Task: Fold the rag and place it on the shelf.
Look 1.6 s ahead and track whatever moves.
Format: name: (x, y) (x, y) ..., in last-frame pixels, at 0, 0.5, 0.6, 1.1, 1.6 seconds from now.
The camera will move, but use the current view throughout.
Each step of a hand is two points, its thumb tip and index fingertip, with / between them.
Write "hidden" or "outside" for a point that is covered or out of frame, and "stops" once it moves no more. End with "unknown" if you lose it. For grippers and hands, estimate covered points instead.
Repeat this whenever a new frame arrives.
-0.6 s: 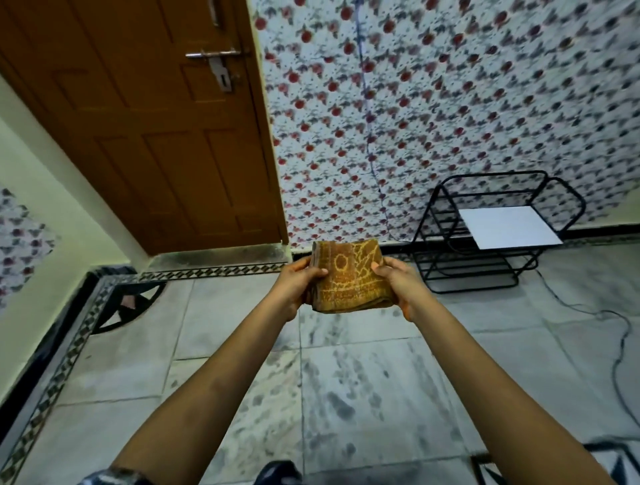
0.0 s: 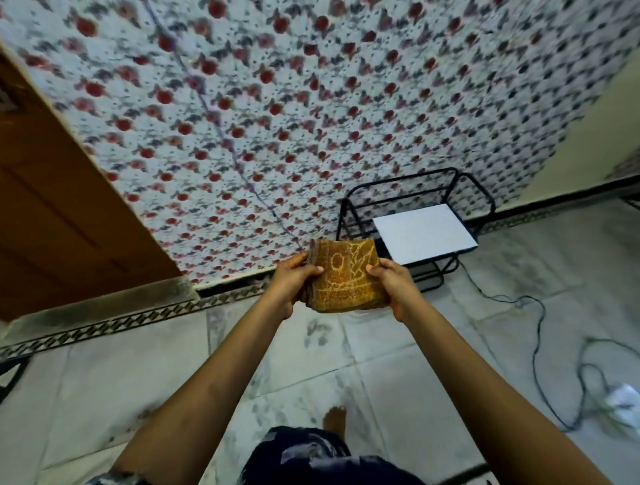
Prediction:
folded golden-brown patterned rag: (345, 275) (427, 214) (434, 210) (428, 213) (415, 224)
left hand: (321, 269)/(317, 254) (410, 210)/(404, 205) (417, 208)/(410, 206) (416, 212)/(414, 212) (407, 223)/(401, 223)
right hand: (366, 267)/(366, 263) (444, 204)/(441, 203) (450, 201)/(447, 199) (438, 207)/(434, 208) (426, 220)/(423, 221)

